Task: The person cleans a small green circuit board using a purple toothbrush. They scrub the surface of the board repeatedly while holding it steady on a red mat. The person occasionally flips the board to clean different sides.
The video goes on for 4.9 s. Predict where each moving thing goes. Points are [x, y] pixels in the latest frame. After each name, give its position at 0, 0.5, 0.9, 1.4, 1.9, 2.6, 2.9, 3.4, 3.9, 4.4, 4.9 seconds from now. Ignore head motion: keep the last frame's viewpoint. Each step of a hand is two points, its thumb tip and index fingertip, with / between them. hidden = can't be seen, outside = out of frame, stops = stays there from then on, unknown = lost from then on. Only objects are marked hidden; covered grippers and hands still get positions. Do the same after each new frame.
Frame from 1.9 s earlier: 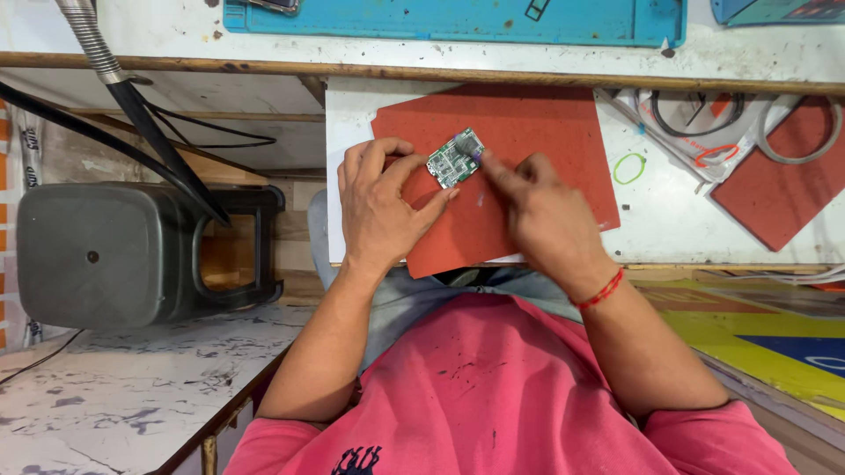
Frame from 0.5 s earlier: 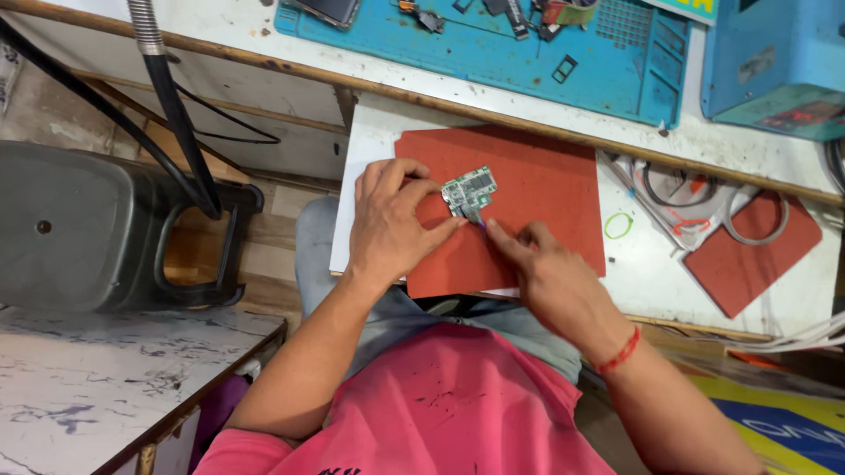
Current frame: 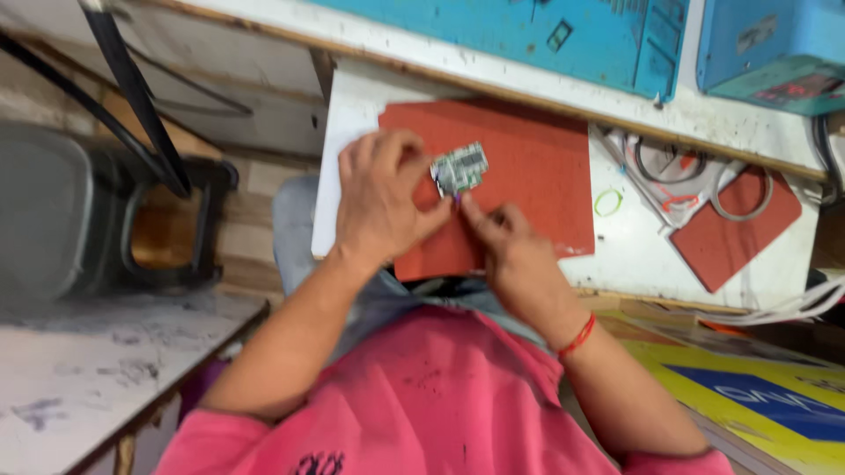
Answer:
small green circuit board: [459, 169] [458, 172] [460, 172] [461, 174] [462, 179] [466, 183] [466, 183] [466, 183] [466, 183] [487, 174] [463, 165]
purple toothbrush: [461, 201] [471, 193] [469, 194] [461, 201] [473, 189] [487, 178] [497, 172] [513, 200] [490, 180] [494, 165] [458, 188]
left hand: [445, 197]/[428, 161] [438, 200]/[428, 169] [442, 198]/[432, 161] [450, 209]/[424, 172] [453, 211]/[425, 177] [523, 278]/[501, 234] [616, 418]/[593, 347] [542, 295]/[503, 230] [550, 320]/[526, 253] [518, 221]/[501, 153] [451, 198]/[444, 156]
right hand: [497, 240]/[470, 196] [517, 220]/[481, 181] [516, 219]/[480, 183] [507, 222]/[476, 186] [514, 216]/[487, 176] [499, 224]/[497, 175] [517, 213]/[502, 172] [534, 237]/[527, 203] [505, 212]/[496, 178] [507, 215]/[510, 161] [495, 218]/[469, 178]

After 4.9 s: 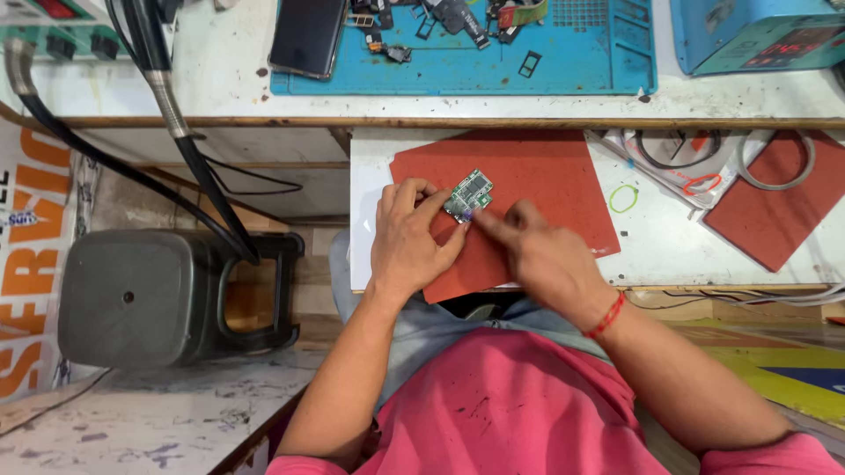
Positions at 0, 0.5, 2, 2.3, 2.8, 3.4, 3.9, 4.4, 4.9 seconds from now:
small green circuit board: [469, 195] [473, 202] [479, 192] [477, 196] [470, 199] [469, 197] [471, 197] [464, 204] [468, 214]
purple toothbrush: [471, 216] [535, 168] [499, 199] [501, 187] [492, 195] [476, 215] [491, 203] [498, 195] [496, 196]
left hand: [465, 227]/[450, 192] [465, 225]/[448, 199] [477, 225]/[451, 196] [476, 231]/[449, 204] [470, 230]/[446, 202] [465, 231]/[440, 205] [467, 233]/[438, 213] [467, 233]/[442, 204] [465, 244]/[441, 208]
right hand: [511, 236]/[479, 205] [558, 190]/[537, 156] [540, 226]/[497, 188] [541, 220]/[510, 184] [527, 226]/[499, 191] [522, 243]/[477, 212] [528, 229]/[495, 196] [531, 227]/[504, 191] [537, 224]/[503, 192]

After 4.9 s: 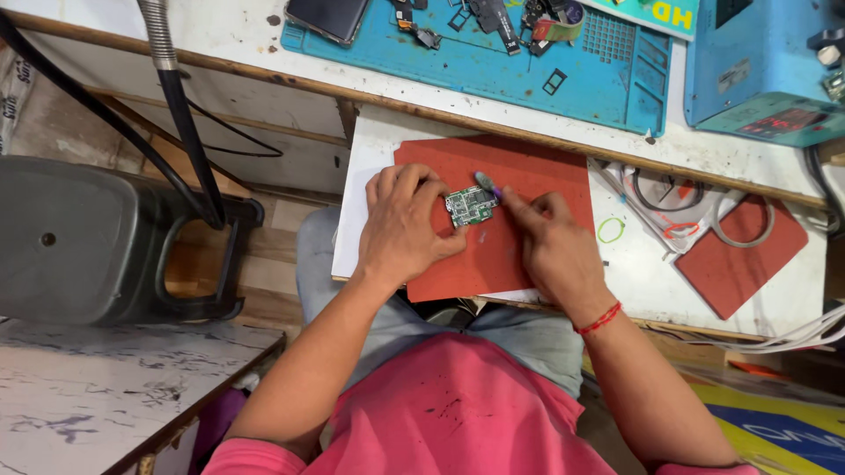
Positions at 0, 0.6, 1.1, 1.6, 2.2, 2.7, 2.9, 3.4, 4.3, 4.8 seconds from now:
purple toothbrush: [498, 193] [473, 228] [466, 230] [468, 224] [501, 189] [479, 210] [484, 201] [469, 207] stops
right hand: [532, 227]/[505, 190] [513, 270]/[484, 227] [503, 266]/[471, 228] [514, 254]/[476, 221] [531, 228]/[507, 184] [512, 242]/[484, 205] [517, 234]/[488, 197] [509, 237]/[475, 201] [516, 239]/[483, 200] [516, 235]/[481, 207]

